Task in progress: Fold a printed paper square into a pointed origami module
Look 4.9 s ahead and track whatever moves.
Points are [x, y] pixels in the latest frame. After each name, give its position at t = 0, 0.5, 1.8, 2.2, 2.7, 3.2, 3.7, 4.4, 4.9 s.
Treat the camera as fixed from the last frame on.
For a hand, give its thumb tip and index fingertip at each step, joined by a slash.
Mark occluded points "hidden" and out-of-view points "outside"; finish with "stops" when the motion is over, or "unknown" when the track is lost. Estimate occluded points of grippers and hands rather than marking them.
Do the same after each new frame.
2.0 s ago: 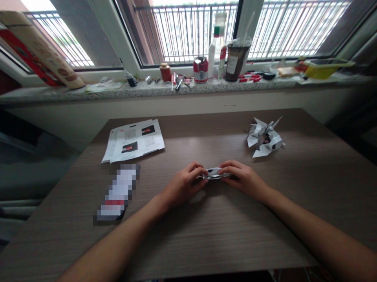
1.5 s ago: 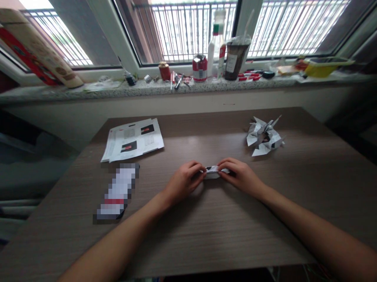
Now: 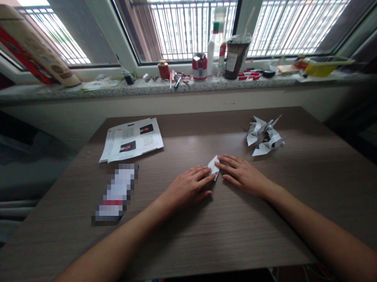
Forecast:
left hand: [211, 194]/[216, 178] [215, 200]/[218, 180] [214, 203]/[219, 184] [214, 201]/[220, 182] [213, 193]/[218, 179] [207, 176]/[208, 165] [207, 177]/[209, 165] [207, 177]/[210, 169] [207, 177]/[211, 160]
right hand: [225, 178]/[215, 164] [221, 188]/[210, 169] [222, 174]/[214, 157] [226, 171]/[216, 159] [223, 177]/[214, 172] [217, 178]/[214, 172] [217, 177]/[214, 164] stops

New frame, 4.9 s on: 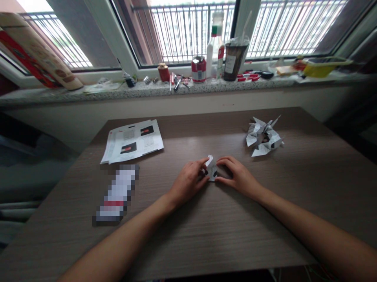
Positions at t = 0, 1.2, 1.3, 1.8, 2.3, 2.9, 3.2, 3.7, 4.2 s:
folded printed origami paper: [211, 169] [211, 170] [211, 170] [211, 171] [211, 173] [211, 178] stops
left hand: [207, 178]/[210, 161] [206, 176]/[208, 176] [205, 176]/[208, 175] [205, 176]/[207, 175] [206, 183]/[210, 179] [204, 184]/[211, 180] [207, 189]/[212, 180] [202, 193]/[214, 179] [205, 198]/[216, 181]
right hand: [216, 178]/[216, 166] [217, 176]/[215, 176] [217, 176]/[216, 177] [217, 175]/[216, 177] [219, 182]/[214, 177] [224, 184]/[213, 179] [219, 185]/[213, 180] stops

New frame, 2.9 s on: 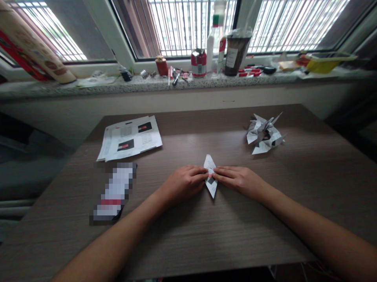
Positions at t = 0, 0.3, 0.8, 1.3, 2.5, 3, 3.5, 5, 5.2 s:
left hand: [204, 182]/[211, 178] [207, 187]/[212, 178] [201, 191]/[214, 177] [204, 197]/[216, 179] [203, 188]/[207, 178] [204, 188]/[210, 176] [206, 179]/[209, 177] [211, 174]/[210, 174] [212, 175]/[211, 173]
right hand: [223, 182]/[213, 177] [219, 183]/[213, 178] [220, 183]/[213, 179] [221, 184]/[213, 179] [222, 184]/[213, 176] [219, 181]/[210, 175] [214, 180]/[211, 169] [216, 173]/[215, 177] [217, 172]/[218, 177]

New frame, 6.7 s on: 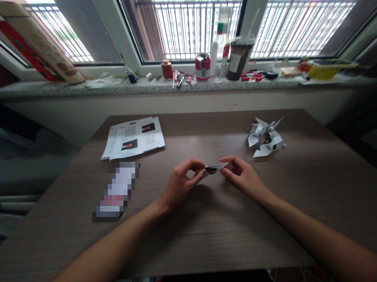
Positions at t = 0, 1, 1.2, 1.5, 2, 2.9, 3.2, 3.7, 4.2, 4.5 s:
folded printed origami paper: [213, 169] [211, 171] [213, 173] [215, 176] stops
left hand: [205, 172]/[205, 169] [206, 183]/[211, 178] [207, 187]/[213, 180] [209, 190]/[215, 182] [211, 180]/[205, 171] [209, 179]/[210, 165] [209, 179]/[211, 166] [209, 179]/[211, 164] [210, 180]/[211, 168] [209, 179]/[210, 169]
right hand: [221, 170]/[221, 164] [225, 180]/[216, 181] [224, 173]/[219, 173] [220, 174]/[219, 172] [218, 175]/[218, 172] [219, 177]/[220, 173] [219, 177]/[220, 173] stops

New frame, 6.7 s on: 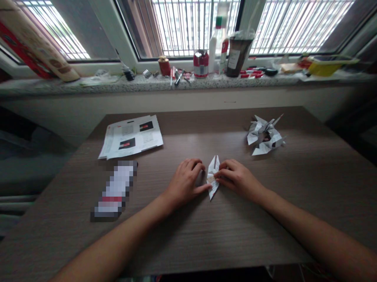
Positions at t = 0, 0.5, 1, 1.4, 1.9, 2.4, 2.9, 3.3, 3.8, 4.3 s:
folded printed origami paper: [213, 177] [214, 179] [214, 178] [214, 179] [215, 179] [215, 180] [215, 177] [215, 180] [214, 186] [213, 170]
left hand: [210, 187]/[206, 173] [202, 175]/[205, 174] [209, 178]/[210, 177] [209, 177]/[210, 177] [211, 177]/[211, 174] [212, 177]/[212, 176] [211, 176]/[209, 174] [212, 178]/[212, 175] [214, 179]/[212, 182] [208, 169]/[205, 172]
right hand: [218, 179]/[216, 179] [218, 181]/[213, 172] [216, 179]/[218, 173] [218, 178]/[218, 179] [219, 177]/[217, 180] [219, 177]/[217, 180] [221, 175]/[218, 176] [220, 177]/[220, 181] [218, 182]/[217, 185] [221, 170]/[218, 169]

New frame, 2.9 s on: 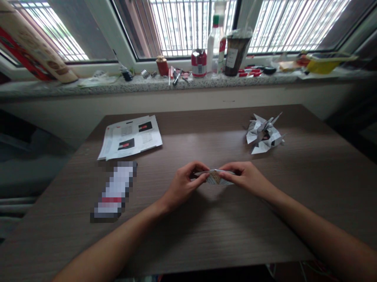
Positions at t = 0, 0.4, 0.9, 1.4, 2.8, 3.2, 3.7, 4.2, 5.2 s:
folded printed origami paper: [214, 176] [215, 179] [214, 185] [212, 169] [214, 175] stops
left hand: [210, 175]/[208, 173] [211, 178]/[211, 174] [213, 179]/[212, 181] [207, 168]/[204, 172] [214, 176]/[208, 182] [212, 173]/[206, 180] [212, 175]/[208, 181] [212, 174]/[208, 180] [210, 171]/[201, 170]
right hand: [220, 175]/[217, 175] [220, 176]/[220, 180] [217, 181]/[217, 184] [220, 169]/[217, 169] [216, 176]/[219, 182] [218, 175]/[218, 182] [216, 175]/[216, 182] [215, 175]/[217, 182] [218, 175]/[213, 172]

